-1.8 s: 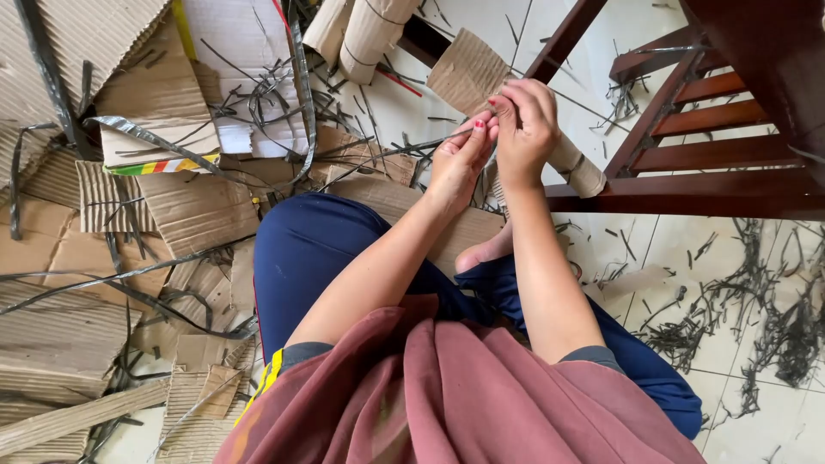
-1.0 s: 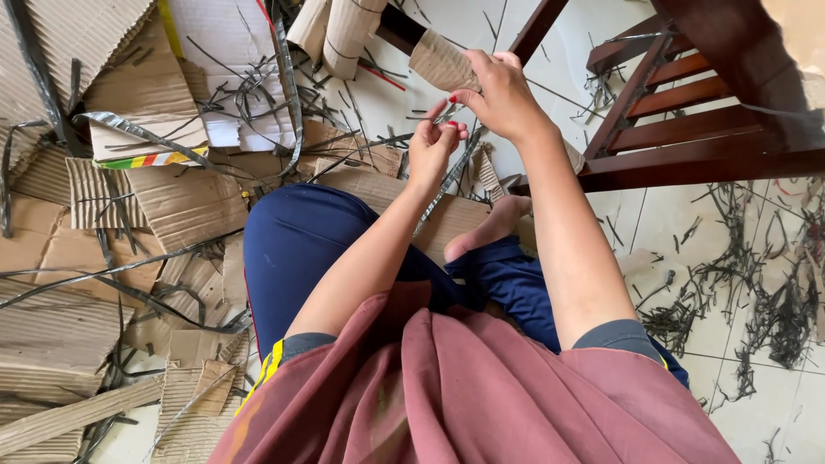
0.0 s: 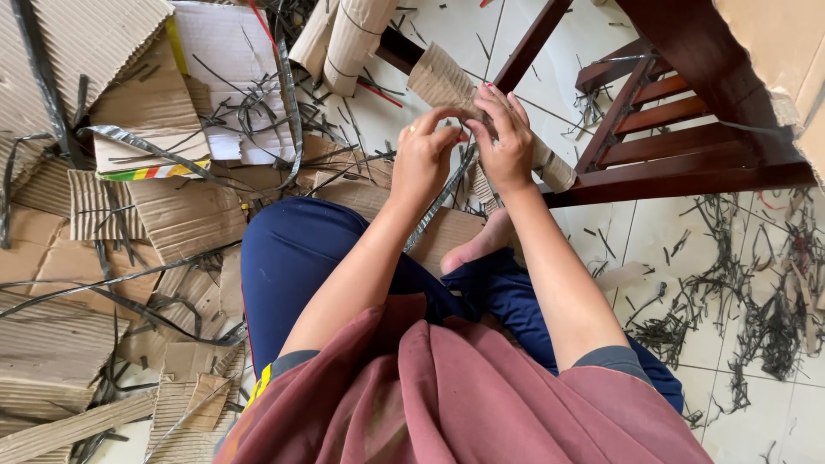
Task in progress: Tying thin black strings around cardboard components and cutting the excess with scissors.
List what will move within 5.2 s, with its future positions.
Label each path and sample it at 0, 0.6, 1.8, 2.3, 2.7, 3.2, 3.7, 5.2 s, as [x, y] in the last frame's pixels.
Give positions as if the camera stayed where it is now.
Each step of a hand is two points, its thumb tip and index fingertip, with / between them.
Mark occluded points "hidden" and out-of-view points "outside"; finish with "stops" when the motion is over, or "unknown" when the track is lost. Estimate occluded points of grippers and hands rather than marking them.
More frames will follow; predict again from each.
thin black string: [464, 121] [477, 119] [478, 99] [470, 106] [482, 101] [475, 106] [469, 96] [470, 99]
left hand: [460, 138]/[462, 141] [469, 139]/[474, 136] [470, 124]/[447, 58] [460, 114]/[422, 51] [478, 119]/[476, 104] [455, 128]/[461, 122] [450, 141]/[458, 141] [460, 91]/[462, 84]
right hand: [468, 122]/[478, 102] [483, 115]/[478, 103] [478, 102]/[490, 88] [485, 111]/[475, 108] [485, 101]/[478, 105] [485, 97]/[485, 99] [478, 70]/[483, 76] [475, 109]/[474, 102]

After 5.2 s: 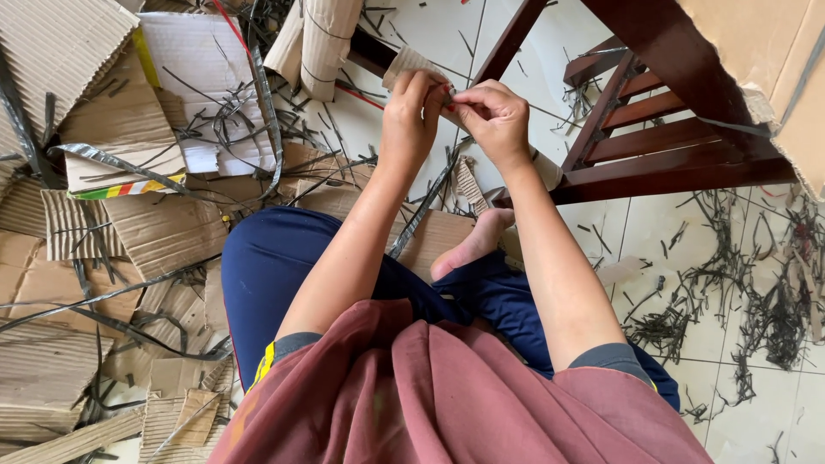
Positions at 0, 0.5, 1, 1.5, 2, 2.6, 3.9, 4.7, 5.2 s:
scissors with black and red handles: hidden hidden hidden hidden hidden hidden [520, 257] [520, 257] [497, 261]
left hand: [439, 90]/[441, 84] [448, 112]/[435, 70] [441, 104]/[443, 96] [446, 104]/[445, 104] [439, 131]/[432, 135] [438, 151]/[441, 148] [430, 118]/[437, 125] [477, 169]/[458, 143] [467, 165]/[483, 157]
right hand: [456, 108]/[454, 101] [453, 104]/[449, 96] [459, 103]/[450, 102] [454, 96]/[450, 98] [473, 87]/[472, 89] [464, 123]/[461, 125] [444, 211]/[439, 200] [443, 270]/[455, 277] [512, 271]/[515, 267]

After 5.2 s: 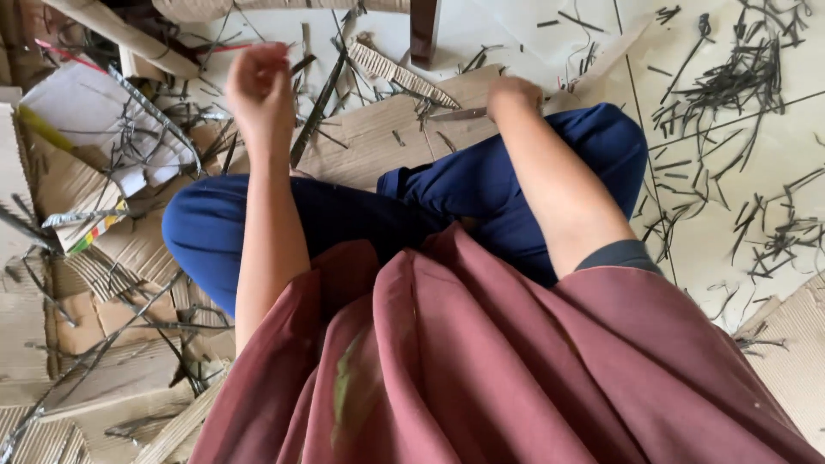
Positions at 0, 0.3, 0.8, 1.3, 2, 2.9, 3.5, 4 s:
scissors with black and red handles: [482, 112] [458, 125] [410, 143] [381, 115] [281, 88] [315, 186] stops
thin black string: hidden hidden [159, 42] [186, 38] [163, 49] [162, 44] stops
black plastic string strip: hidden hidden hidden hidden hidden [296, 131] [288, 103] [332, 153]
long black plastic strip: [320, 103] [320, 103] [320, 103] [320, 103] [320, 103] [271, 85] [230, 122] [245, 96]
left hand: [284, 67]/[284, 48] [220, 58]/[194, 33] [201, 37]/[194, 48] [229, 48]/[247, 46] [223, 72]/[245, 81] [261, 114]/[266, 98] [272, 130]/[278, 132] [295, 123]/[291, 123]
right hand: [503, 115]/[510, 105] [481, 106]/[482, 108] [441, 155]/[440, 141] [410, 117]/[397, 124] [332, 94]/[338, 101] [320, 113]/[310, 106] [295, 109]/[305, 114] [353, 157]/[352, 141]

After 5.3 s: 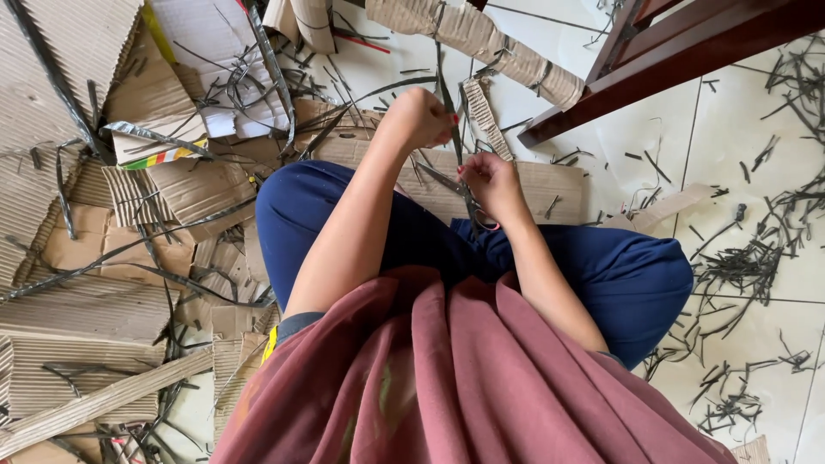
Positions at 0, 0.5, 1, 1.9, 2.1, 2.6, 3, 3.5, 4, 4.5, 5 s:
black plastic string strip: [454, 126] [473, 113] [472, 107] [480, 99] [479, 98] [473, 73] [489, 33] outside [512, 65] [406, 18] [404, 36]
split-off black plastic strand: hidden hidden hidden hidden hidden [444, 141] [447, 116] [416, 132] [418, 127] stops
left hand: [456, 123]/[446, 135] [469, 112]/[473, 100] [468, 109]/[473, 98] [478, 86]/[478, 94] [481, 85]/[485, 86] [464, 63]/[466, 62] [435, 117]/[436, 121] [427, 163]/[414, 177] [437, 141]/[440, 140] [402, 45]/[419, 50] [395, 50]/[408, 56]
right hand: [459, 173]/[459, 169] [476, 164]/[483, 153] [482, 99]/[483, 91] [487, 79]/[497, 80] [487, 75]/[503, 78] [485, 64]/[493, 72] [498, 22]/[498, 22] outside [514, 76]/[508, 85] [460, 3]/outside [403, 12]/outside

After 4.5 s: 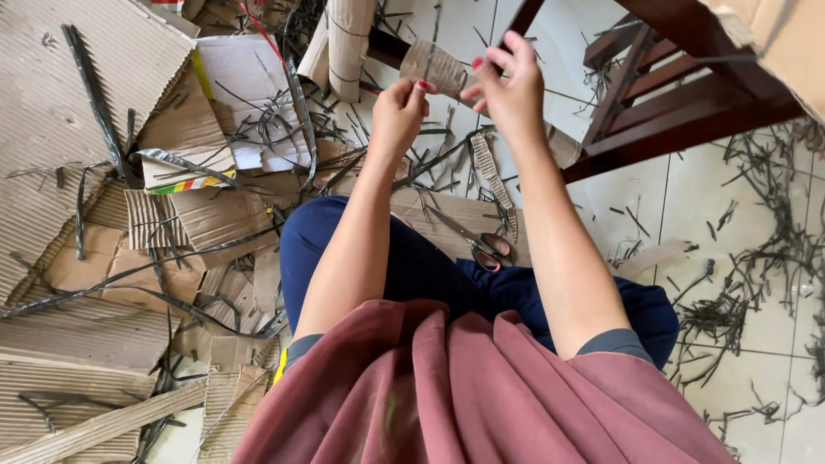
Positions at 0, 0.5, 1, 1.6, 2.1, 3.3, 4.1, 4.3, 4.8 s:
black plastic string strip: [428, 67] [422, 81] [418, 84] [413, 89] [417, 91] [417, 73] [429, 68] stops
left hand: [422, 88]/[435, 95] [412, 93]/[422, 99] [418, 94]/[406, 80] [404, 119]/[411, 125] [410, 85]/[417, 77] [418, 88]/[397, 58] [428, 83]/[418, 72] [427, 77]/[419, 73] [418, 104]/[415, 105]
right hand: [478, 61]/[506, 32] [425, 62]/[423, 46] [425, 47]/[430, 64] [418, 78]/[419, 60] [433, 82]/[420, 64] [422, 66]/[425, 63] [444, 62]/[434, 69] [443, 68]/[431, 68] [436, 37]/[431, 38]

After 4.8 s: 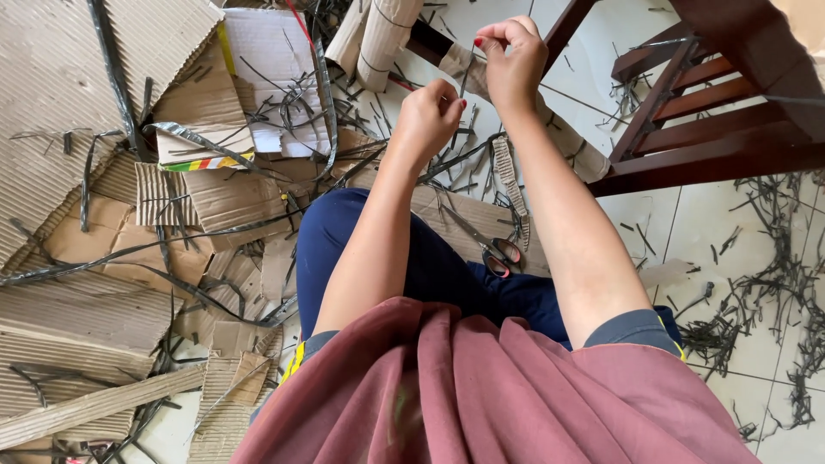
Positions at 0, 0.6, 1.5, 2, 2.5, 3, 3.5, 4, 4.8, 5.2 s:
scissors with black and red handles: [485, 244] [485, 244] [485, 244] [485, 244] [485, 244] [485, 244] [485, 244] [485, 244] [485, 244] [469, 236]
black plastic string strip: [468, 70] [470, 55] [469, 62] [460, 56] [473, 62] [464, 73] [462, 73] [466, 93] hidden hidden
left hand: [457, 107]/[454, 107] [462, 68]/[460, 68] [458, 72]/[459, 53] [456, 66]/[446, 46] [465, 73]/[460, 53] [454, 82]/[456, 74] [442, 108]/[450, 102] [460, 102]/[466, 95] [460, 154]/[453, 152] [453, 127]/[450, 130]
right hand: [485, 38]/[481, 39] [481, 40]/[482, 39] [474, 73]/[477, 59] [469, 71]/[462, 68] [481, 67]/[469, 66] [474, 76]/[469, 66] [474, 41]/[472, 42] [470, 123]/[470, 123] [499, 223]/[497, 214] [466, 256]/[480, 246]

